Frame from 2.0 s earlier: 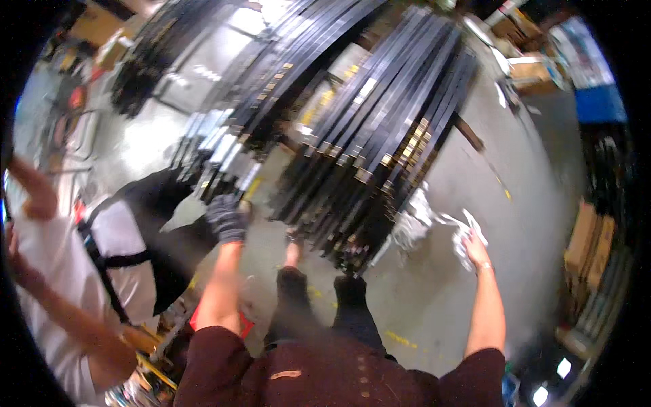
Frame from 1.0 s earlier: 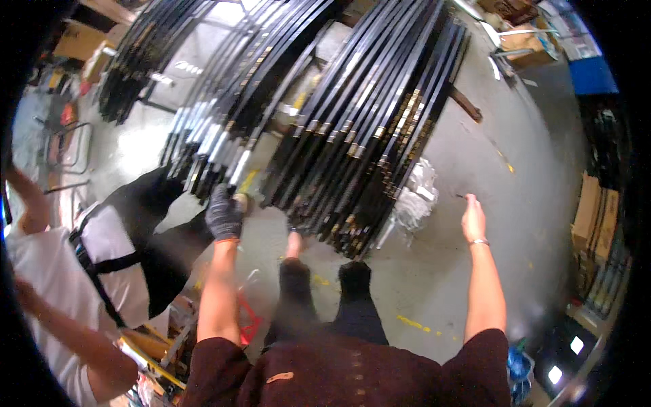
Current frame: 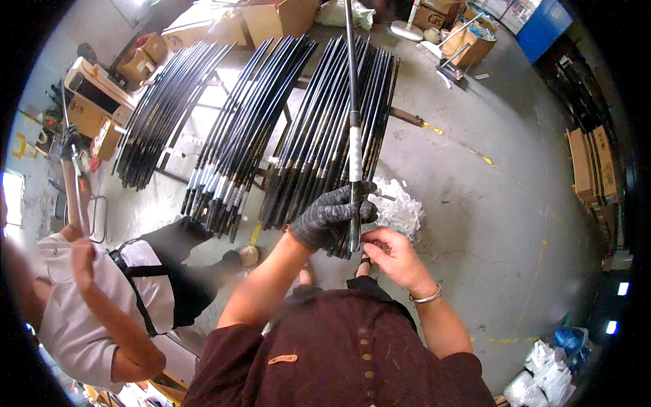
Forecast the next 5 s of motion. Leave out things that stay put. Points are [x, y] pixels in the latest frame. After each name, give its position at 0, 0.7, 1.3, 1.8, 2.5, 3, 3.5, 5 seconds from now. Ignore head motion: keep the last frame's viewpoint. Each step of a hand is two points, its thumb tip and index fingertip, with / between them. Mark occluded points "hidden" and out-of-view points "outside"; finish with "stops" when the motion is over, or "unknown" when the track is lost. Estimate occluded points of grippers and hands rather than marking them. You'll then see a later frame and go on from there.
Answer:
black fishing rod section: [353, 86] [357, 68] [377, 73] [353, 78] [362, 85] [401, 82] [371, 69] [366, 35]
white tape strip: [355, 154] [365, 143] [374, 143] [363, 157] [365, 175] [378, 176] [352, 149] [344, 147]
clear plastic film strip: hidden hidden hidden hidden [391, 197] [435, 214] [465, 241] hidden
left hand: [355, 208]/[370, 190] [374, 202]/[376, 176] [379, 211]/[378, 190] [376, 224]/[385, 197] [369, 237]/[387, 206] [373, 235]/[383, 183] [359, 196]/[363, 163] [355, 193]/[348, 152]
right hand: [367, 246]/[365, 240] [380, 227]/[388, 225] [379, 220]/[388, 222] [383, 214]/[393, 218] [412, 205]/[415, 205] [449, 209]/[452, 214] [504, 231]/[504, 235] [357, 191]/[360, 191]

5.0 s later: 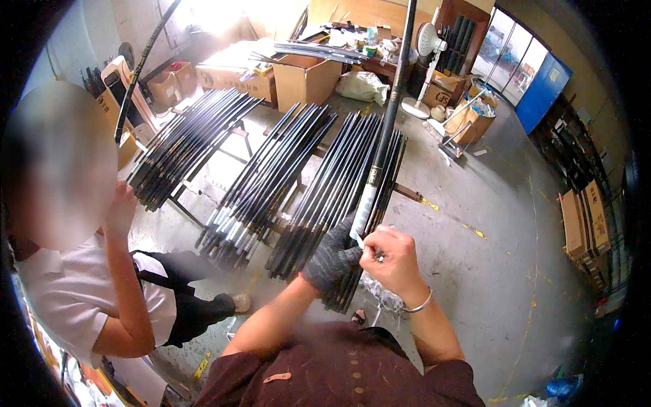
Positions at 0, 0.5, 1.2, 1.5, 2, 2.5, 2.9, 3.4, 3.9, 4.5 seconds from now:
black fishing rod section: [389, 122] [379, 128] [333, 141] [312, 157] [313, 177] [310, 185] [303, 189] [295, 201] hidden hidden
black fishing rod section: hidden hidden hidden hidden hidden hidden hidden [274, 213] [287, 212] [316, 181]
white tape strip: [364, 211] [362, 215] [375, 230] [412, 280] [450, 337] [456, 365] [449, 379] [476, 372] [468, 370] [466, 344]
white tape strip: hidden hidden hidden hidden hidden hidden hidden [253, 247] [264, 252] [296, 225]
left hand: [368, 247]/[365, 216] [371, 249]/[366, 221] [324, 235]/[331, 240] [300, 233]/[313, 234] [293, 243]/[287, 227] [291, 230]/[292, 215] [289, 244]/[281, 235] [238, 279]/[231, 284] [249, 277]/[252, 277] [277, 263]/[290, 256]
right hand: [371, 245]/[373, 245] [356, 244]/[371, 241] [423, 242]/[427, 244] [460, 268]/[463, 269] [459, 342]/[460, 344] [474, 377]/[472, 381] [476, 374]/[475, 376] [511, 350]/[514, 351] [491, 357]/[494, 356] [494, 334]/[498, 336]

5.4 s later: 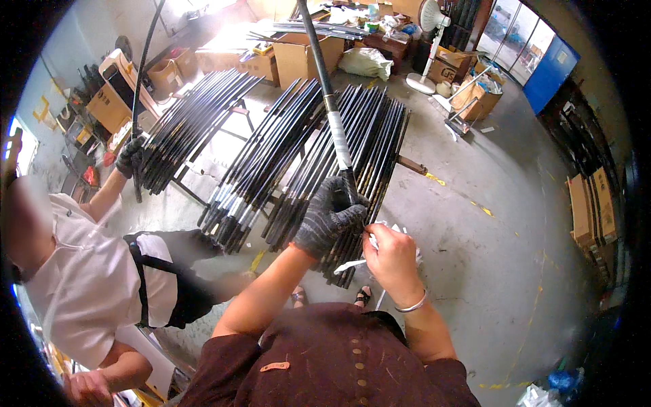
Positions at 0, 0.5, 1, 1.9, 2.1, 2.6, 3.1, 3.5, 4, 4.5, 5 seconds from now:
black fishing rod section: [323, 76] [303, 64] [314, 66] [290, 95] [294, 89] [291, 99] [305, 93] [325, 94] [326, 100] [411, 110] [395, 112]
white tape strip: [351, 265] [353, 264] [359, 261] [361, 252] hidden hidden hidden hidden hidden hidden hidden
white tape strip: [340, 140] [334, 133] [336, 139] [329, 160] [335, 159] [337, 163] [348, 160] [356, 161] [359, 166] [390, 162] [382, 168]
left hand: [362, 210]/[354, 188] [376, 205]/[368, 170] [361, 197]/[359, 169] [358, 202]/[359, 179] [361, 201]/[363, 180] [365, 200]/[366, 181] [380, 199]/[376, 182] [383, 204]/[378, 185] [383, 202]/[379, 187] [385, 206]/[381, 186] [383, 223]/[383, 209]
right hand: [364, 237]/[370, 234] [379, 237]/[382, 233] [360, 226]/[371, 225] [362, 220]/[373, 213] [369, 219]/[376, 214] [375, 219]/[383, 212] [386, 222]/[389, 218] [384, 223]/[387, 220] [388, 226]/[394, 229] [373, 233]/[379, 215] [382, 231]/[386, 231]

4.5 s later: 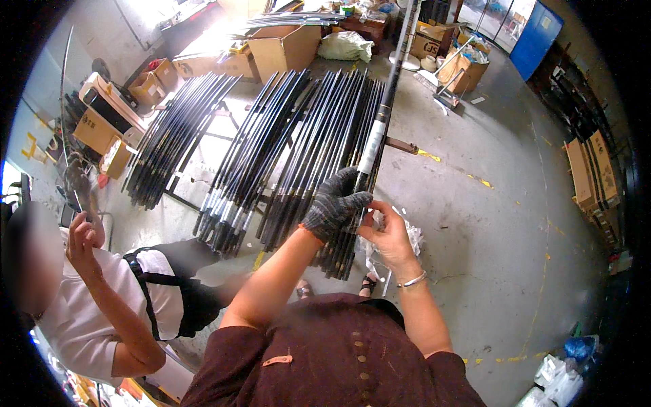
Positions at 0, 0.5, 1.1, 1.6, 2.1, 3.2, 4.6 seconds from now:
black fishing rod section: [391, 90] [375, 94] [365, 100] [370, 97] [360, 117] [391, 122] [360, 90]
white tape strip: hidden hidden hidden hidden [410, 267] [435, 241] hidden
white tape strip: [371, 148] [365, 155] [361, 167] [362, 162] [359, 189] [368, 186] [356, 174]
clear plastic film strip: hidden hidden [380, 214] [381, 217] [402, 223] [429, 212] hidden
left hand: [368, 197]/[363, 176] [369, 214]/[368, 199] [366, 236]/[376, 231] [363, 232]/[367, 226] [369, 232]/[372, 225] [364, 235]/[373, 206] [366, 217]/[361, 178]
right hand: [360, 226]/[363, 206] [371, 222]/[375, 221] [384, 218]/[391, 219] [391, 224]/[396, 222] [426, 221]/[429, 221] [455, 204]/[459, 205] [366, 201]/[367, 197]

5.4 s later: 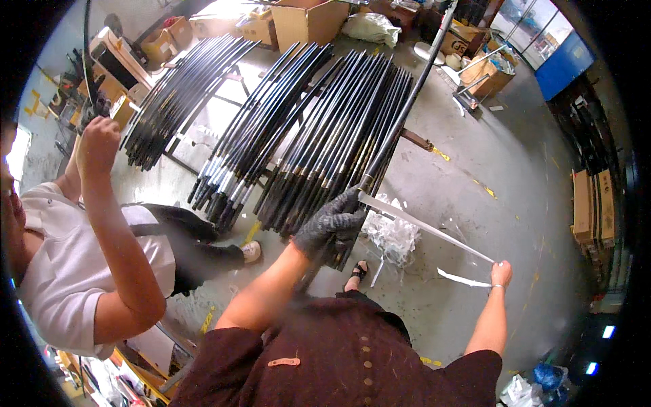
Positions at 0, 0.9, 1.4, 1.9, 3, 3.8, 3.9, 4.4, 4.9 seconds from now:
black fishing rod section: [395, 132] [314, 115] [326, 115] [418, 155] [374, 189] [417, 199] [422, 200] [445, 206] [413, 159]
white tape strip: [463, 279] [434, 326] [399, 371] [435, 300] hidden hidden [361, 250] [447, 251] [493, 249]
white tape strip: [427, 228] [451, 317] [410, 361] [451, 297] hidden hidden hidden hidden hidden
left hand: [354, 217]/[362, 186] [292, 185]/[291, 166] [304, 172]/[304, 157] [317, 231]/[317, 218] [306, 281]/[306, 273] [281, 278]/[281, 272] [295, 260]/[295, 253] [332, 238]/[333, 231] [282, 254]/[283, 245]
right hand: [497, 264]/[501, 265] [466, 335]/[464, 336] [431, 372]/[428, 372] [463, 256]/[464, 254] [361, 205]/[367, 212] [330, 248]/[329, 222] [351, 243]/[363, 208] [476, 214]/[469, 231] [513, 246]/[519, 240]

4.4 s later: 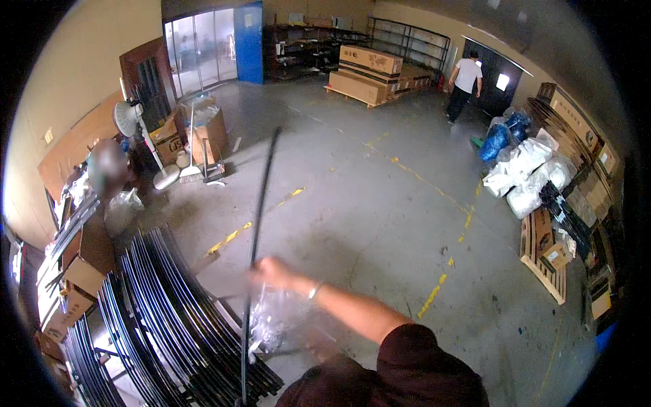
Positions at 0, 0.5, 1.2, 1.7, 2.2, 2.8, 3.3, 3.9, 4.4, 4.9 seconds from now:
black fishing rod section: [251, 280] [211, 282] [162, 360] [174, 373] [174, 373] hidden hidden hidden hidden hidden
black fishing rod section: hidden hidden hidden hidden [183, 382] [176, 375] [166, 360] [139, 315] [133, 292] [134, 298]
white tape strip: [274, 310] [306, 245] [378, 288] [373, 285] [363, 294] [369, 302] [341, 309] [257, 382] [259, 393] [268, 380]
left hand: [251, 380]/[247, 375] outside [218, 402]/[215, 405] [228, 406]/outside outside outside outside [201, 382]/[201, 371] [202, 378]/[196, 354] [195, 369]/[192, 345]
right hand: [242, 280]/[262, 285] [308, 224]/[310, 211] [380, 277]/[374, 275] [372, 276]/[369, 269] [368, 271]/[362, 267] [363, 280]/[364, 284] [323, 287]/[327, 293] [243, 386]/[236, 375] [236, 389]/[236, 380] [242, 378]/[235, 370]

